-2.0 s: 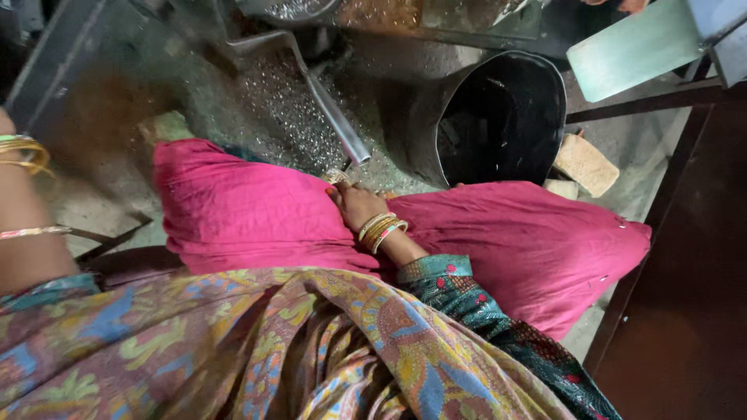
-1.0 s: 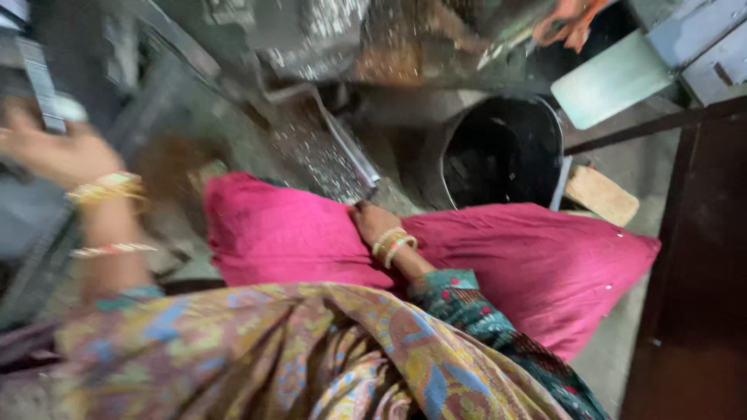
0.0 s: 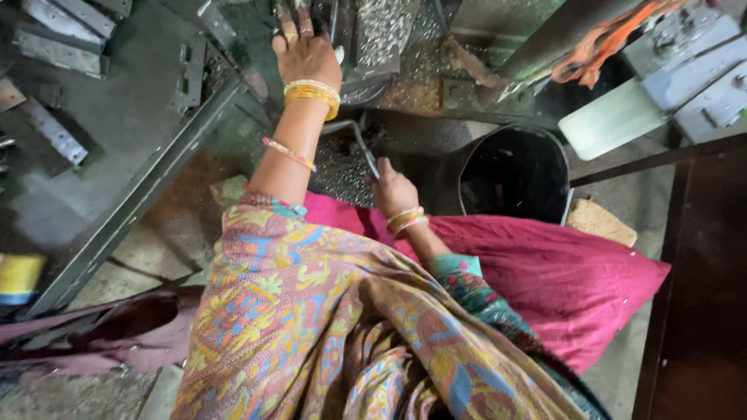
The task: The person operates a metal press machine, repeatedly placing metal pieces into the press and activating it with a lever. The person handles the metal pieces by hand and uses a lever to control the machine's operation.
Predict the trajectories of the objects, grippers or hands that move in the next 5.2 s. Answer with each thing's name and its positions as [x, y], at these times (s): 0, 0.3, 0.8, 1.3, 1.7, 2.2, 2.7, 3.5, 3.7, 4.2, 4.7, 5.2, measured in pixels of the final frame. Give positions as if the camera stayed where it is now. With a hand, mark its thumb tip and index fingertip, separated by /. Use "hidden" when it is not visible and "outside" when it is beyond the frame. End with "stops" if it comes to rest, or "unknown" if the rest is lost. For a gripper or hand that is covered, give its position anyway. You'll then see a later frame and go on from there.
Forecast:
bent metal lever handle: [362, 142] [358, 148] [357, 158] [354, 164] [352, 167] [361, 164] [365, 150] [357, 144] [357, 147] [353, 149] [355, 165] [355, 143]
steel hinge: [292, 12] [289, 22] [291, 22] [293, 22] [283, 8] outside hidden hidden hidden hidden hidden hidden
steel hinge: hidden hidden hidden hidden hidden hidden [305, 50] [296, 21] [294, 36] [290, 25] [291, 45] [299, 18]
left hand: [330, 55]/[320, 42] [325, 69]/[317, 63] [319, 57]/[314, 49] [321, 51]/[317, 41] [316, 55]/[317, 47] [315, 32]/[313, 25] [335, 113]/[330, 94] [338, 80]/[319, 70] [333, 85]/[322, 76] [328, 75]/[317, 54] [326, 92]/[315, 78] [318, 59]/[318, 52]
right hand: [366, 176]/[379, 169] [367, 187]/[377, 178] [366, 185]/[378, 175] [361, 188]/[374, 176] [362, 197]/[372, 185] [363, 200]/[375, 189] [366, 171]/[379, 153] [364, 178]/[381, 153] [363, 179]/[379, 153] [362, 181]/[376, 173] [364, 188]/[378, 180] [366, 180]/[380, 174]

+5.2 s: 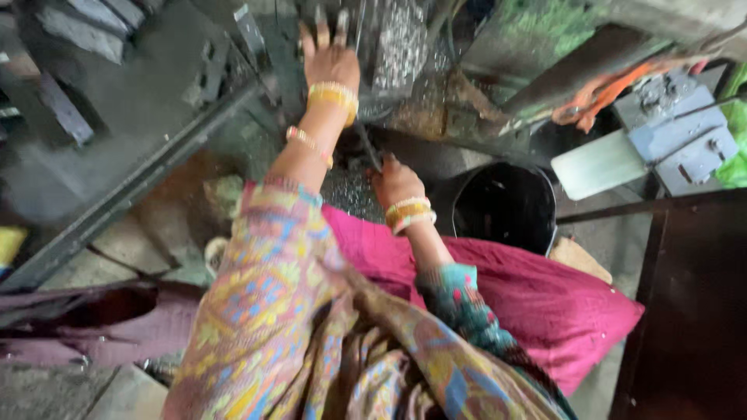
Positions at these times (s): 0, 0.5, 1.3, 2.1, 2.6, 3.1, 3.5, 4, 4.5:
bent metal lever handle: [366, 144] [365, 164] [375, 153] [372, 155] [363, 166] [362, 158] [365, 164] [366, 161] [365, 151]
steel hinge: hidden hidden [60, 79] [321, 37] [313, 38] [317, 35] [316, 28] [324, 15] outside
left hand: [341, 59]/[340, 53] [340, 41]/[335, 29] [97, 106]/[89, 105] [361, 101]/[342, 84] [326, 100]/[330, 89] [337, 69]/[331, 55] [339, 75]/[343, 60] [339, 55]/[340, 43] [341, 35]/[338, 26]

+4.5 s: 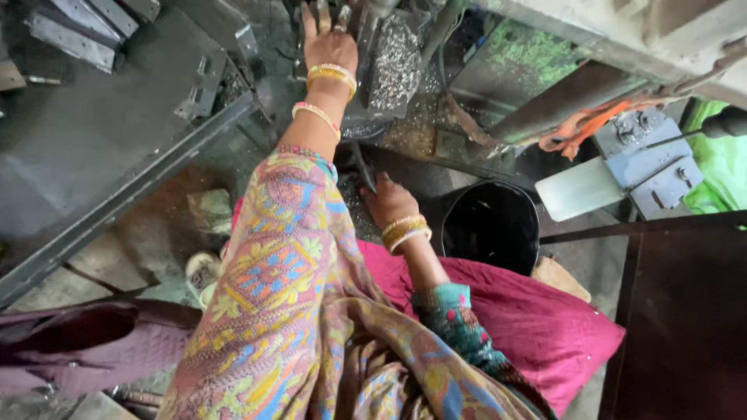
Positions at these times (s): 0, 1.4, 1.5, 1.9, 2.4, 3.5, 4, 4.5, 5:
bent metal lever handle: [362, 165] [357, 167] [356, 169] [363, 163] [366, 183] [359, 170] [367, 167] [368, 167] [363, 175]
steel hinge: hidden [348, 48] [359, 38] [325, 57] [328, 45] [323, 33] [331, 26] [329, 24] [326, 18]
left hand: [344, 51]/[341, 41] [350, 72]/[341, 56] [356, 63]/[352, 57] [352, 110]/[339, 90] [358, 95]/[345, 77] [341, 86]/[336, 79] [350, 68]/[347, 54] [353, 64]/[351, 48] [352, 58]/[349, 33]
right hand: [365, 201]/[382, 193] [367, 195]/[371, 188] [366, 195]/[369, 188] [373, 189]/[377, 178] [363, 210]/[374, 202] [361, 203]/[375, 197] [369, 195]/[382, 190] stops

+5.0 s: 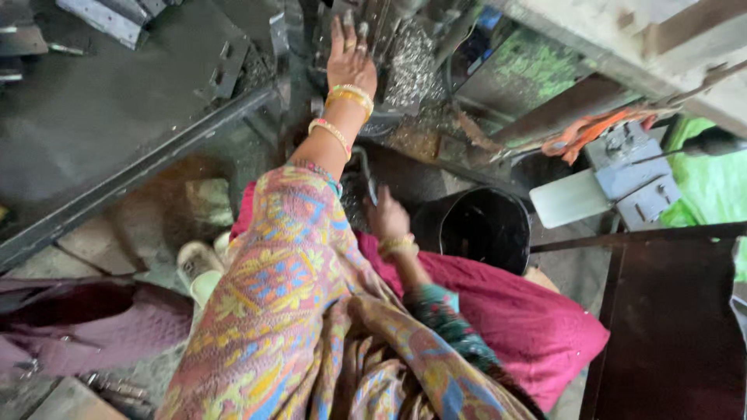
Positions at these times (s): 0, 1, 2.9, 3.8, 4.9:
bent metal lever handle: [366, 175] [383, 187] [378, 170] [377, 168] [371, 175]
steel hinge: [348, 20] [364, 32] hidden hidden hidden
steel hinge: hidden hidden [213, 79] [352, 55] [349, 57]
left hand: [369, 61]/[368, 38] [371, 61]/[369, 49] [174, 66]/[170, 52] [368, 110]/[356, 101] [363, 105]/[360, 95]
right hand: [369, 200]/[383, 194] [376, 213]/[389, 205] [367, 207]/[387, 178] [385, 213]/[391, 182] [369, 209]/[384, 193]

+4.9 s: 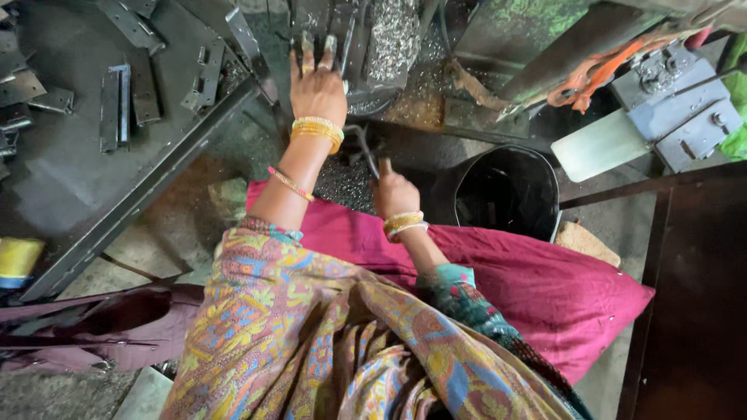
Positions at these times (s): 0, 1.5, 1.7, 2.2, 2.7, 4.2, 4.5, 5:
bent metal lever handle: [366, 152] [373, 165] [357, 150] [355, 149] [370, 141] [368, 162] [363, 167] [366, 169]
steel hinge: [313, 33] outside [315, 18] hidden hidden hidden hidden hidden
steel hinge: hidden hidden hidden [333, 29] [341, 53] [318, 31] [310, 19] outside
left hand: [338, 81]/[335, 70] [342, 26]/[342, 26] [345, 53]/[337, 34] [330, 48]/[313, 43] [326, 78]/[322, 60] [335, 74]/[334, 64] [338, 53]/[339, 40] [335, 49]/[330, 43]
right hand: [370, 186]/[383, 168] [373, 197]/[382, 182] [378, 179]/[380, 173] [369, 188]/[370, 155] [387, 177]/[384, 156] [373, 188]/[388, 174] [369, 196]/[379, 187] [375, 207]/[381, 195]

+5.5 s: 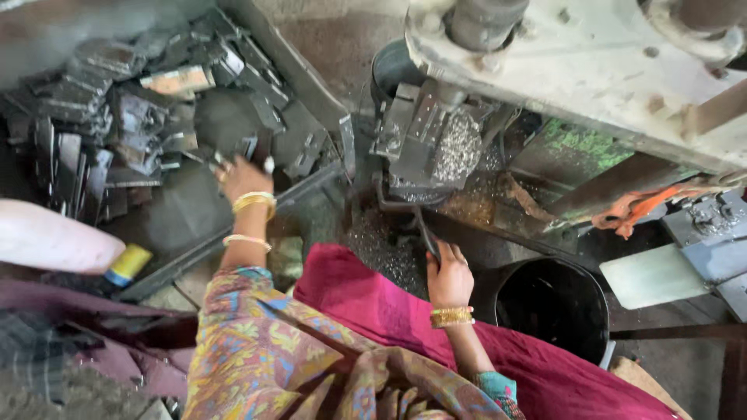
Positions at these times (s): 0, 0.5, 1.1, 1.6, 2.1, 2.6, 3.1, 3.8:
steel hinge: [246, 152] [259, 156] [256, 170] stops
left hand: [273, 157]/[234, 149] [267, 171]/[254, 158] [271, 178]/[257, 169] [263, 181]/[251, 171] [250, 182]/[242, 170] [245, 184]/[233, 171] stops
right hand: [431, 252]/[437, 242] [436, 254]/[441, 237] [440, 258]/[451, 242] [448, 259]/[448, 238] [443, 268]/[434, 248] [441, 270]/[432, 252] stops

